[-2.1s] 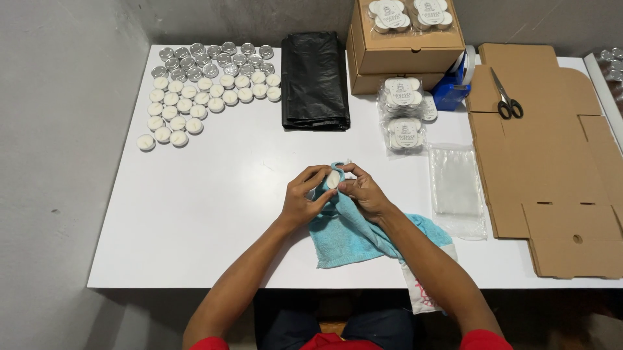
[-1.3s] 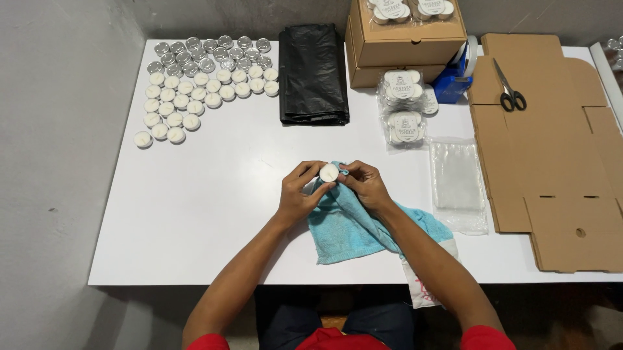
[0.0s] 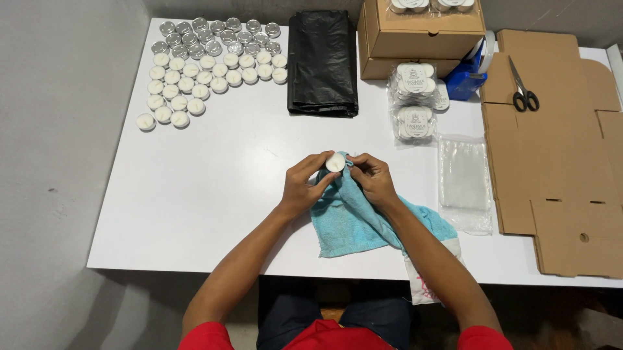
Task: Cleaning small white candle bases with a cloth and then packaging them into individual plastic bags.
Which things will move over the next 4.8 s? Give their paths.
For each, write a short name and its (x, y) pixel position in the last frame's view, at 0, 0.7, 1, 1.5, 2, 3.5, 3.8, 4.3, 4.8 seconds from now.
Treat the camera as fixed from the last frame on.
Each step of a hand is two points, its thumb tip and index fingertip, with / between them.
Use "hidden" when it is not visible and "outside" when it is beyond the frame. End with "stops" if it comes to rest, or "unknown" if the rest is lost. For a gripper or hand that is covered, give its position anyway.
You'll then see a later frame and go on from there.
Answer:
left hand: (338, 172)/(332, 149) (339, 175)/(335, 152) (338, 174)/(334, 152) (338, 175)/(334, 152) (337, 173)/(334, 151) (341, 177)/(338, 154) (343, 180)/(341, 156) (347, 183)/(344, 157) (347, 184)/(343, 157)
right hand: (348, 167)/(347, 158) (346, 173)/(346, 163) (346, 172)/(345, 162) (345, 175)/(343, 160) (347, 173)/(347, 163) (347, 177)/(342, 158) (349, 179)/(346, 160) (351, 181)/(352, 162) (352, 174)/(352, 164)

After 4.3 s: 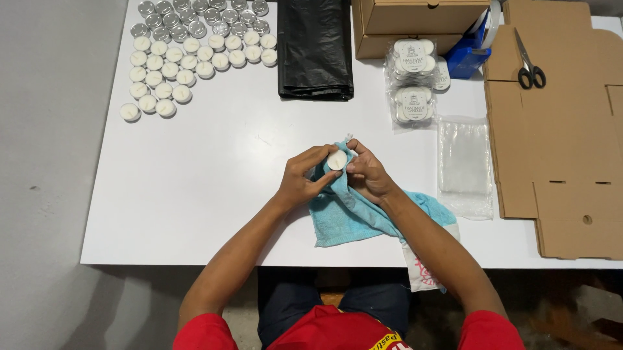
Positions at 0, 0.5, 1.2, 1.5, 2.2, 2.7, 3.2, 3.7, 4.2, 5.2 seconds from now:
left hand: (341, 171)/(337, 144) (340, 172)/(336, 144) (339, 173)/(335, 147) (338, 172)/(332, 144) (338, 171)/(332, 142) (333, 167)/(327, 141) (333, 165)/(326, 142) (332, 163)/(323, 142) (330, 164)/(325, 141) (333, 170)/(330, 147)
right hand: (346, 168)/(347, 148) (347, 160)/(347, 150) (343, 164)/(343, 149) (343, 162)/(341, 148) (345, 160)/(341, 150) (338, 161)/(337, 156) (335, 161)/(333, 149) (340, 159)/(336, 149) (346, 154)/(338, 144) (340, 168)/(331, 150)

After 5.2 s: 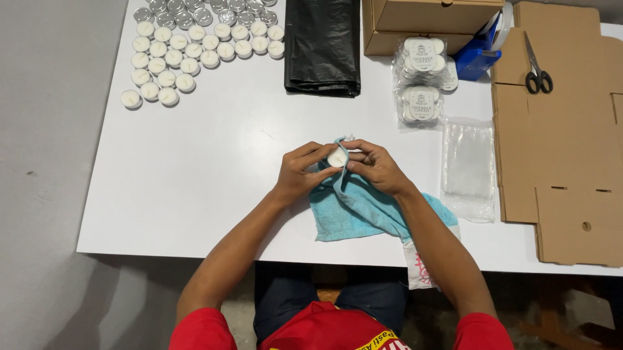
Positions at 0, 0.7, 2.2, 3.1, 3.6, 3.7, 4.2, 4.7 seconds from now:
white tealight candle: (337, 157) (333, 154) (337, 149) (355, 115) stops
white tealight candle: (168, 96) (168, 96) (168, 96) (168, 96) (168, 96) (168, 96) (166, 96) (186, 100)
left hand: (340, 167)/(338, 143) (335, 162)/(334, 139) (339, 158)/(334, 133) (354, 126)/(348, 95) (249, 106)/(240, 98) (196, 106)/(184, 97) (177, 103)/(148, 100) (193, 106)/(169, 95)
right hand: (346, 165)/(338, 146) (345, 162)/(340, 147) (347, 156)/(345, 143) (331, 176)/(331, 173) (329, 176)/(330, 171) (331, 175)/(331, 171) (334, 177)/(333, 174) (329, 173)/(331, 169)

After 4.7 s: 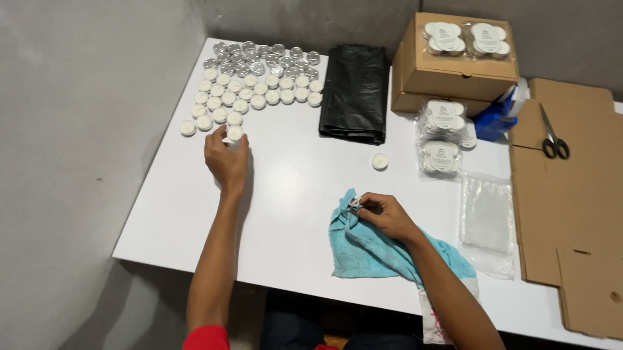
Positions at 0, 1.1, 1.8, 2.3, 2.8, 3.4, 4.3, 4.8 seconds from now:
white tealight candle: (235, 133) (362, 185) (363, 188) (367, 195) (372, 200) (367, 198) (363, 191) (362, 191)
left hand: (242, 139)/(225, 128) (366, 196)/(359, 172) (365, 196)/(361, 173) (370, 202)/(371, 179) (375, 209)/(375, 187) (373, 206)/(373, 184) (366, 199)/(364, 176) (367, 200)/(364, 176)
right hand: (354, 210)/(356, 206) (370, 192)/(368, 172) (374, 195)/(373, 181) (376, 200)/(374, 184) (382, 201)/(380, 185) (379, 199)/(378, 187) (370, 197)/(370, 181) (371, 197)/(370, 187)

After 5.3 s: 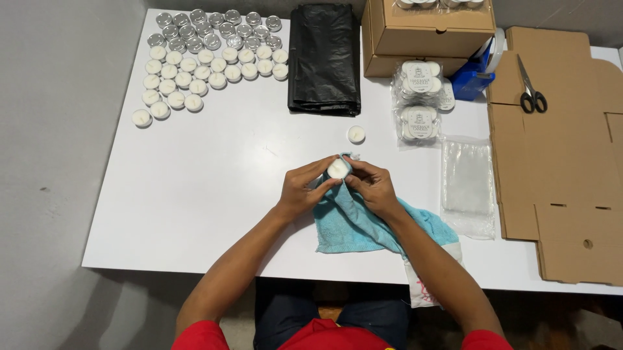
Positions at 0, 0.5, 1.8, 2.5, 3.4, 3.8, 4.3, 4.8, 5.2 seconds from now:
white tealight candle: (338, 169) (338, 170) (336, 166) (347, 178) (341, 168) (336, 163) (337, 165) (338, 170) (341, 170)
left hand: (340, 179)/(336, 154) (341, 180)/(336, 155) (339, 176)/(331, 152) (352, 189)/(347, 165) (344, 176)/(337, 154) (340, 172)/(331, 149) (340, 175)/(333, 151) (340, 178)/(336, 155) (341, 179)/(340, 156)
right hand: (344, 176)/(343, 159) (349, 175)/(349, 165) (362, 162)/(349, 150) (353, 167)/(359, 163) (355, 161)/(354, 165) (350, 166)/(346, 154) (346, 173)/(342, 155) (349, 174)/(347, 169) (349, 180)/(351, 163)

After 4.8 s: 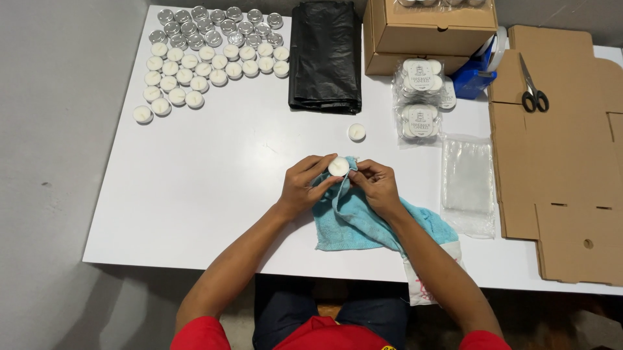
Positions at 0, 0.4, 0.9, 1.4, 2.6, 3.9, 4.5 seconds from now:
white tealight candle: (339, 167) (342, 168) (345, 167) (340, 167) (343, 169) (342, 140) (343, 131)
left hand: (341, 176)/(336, 153) (341, 177)/(341, 153) (347, 179)/(340, 153) (342, 176)/(336, 154) (344, 179)/(341, 156) (342, 149)/(332, 136) (325, 136)/(309, 125)
right hand: (350, 172)/(347, 167) (350, 178)/(352, 161) (351, 177)/(357, 158) (347, 176)/(349, 166) (352, 175)/(354, 157) (330, 180)/(324, 181) (332, 177)/(324, 173)

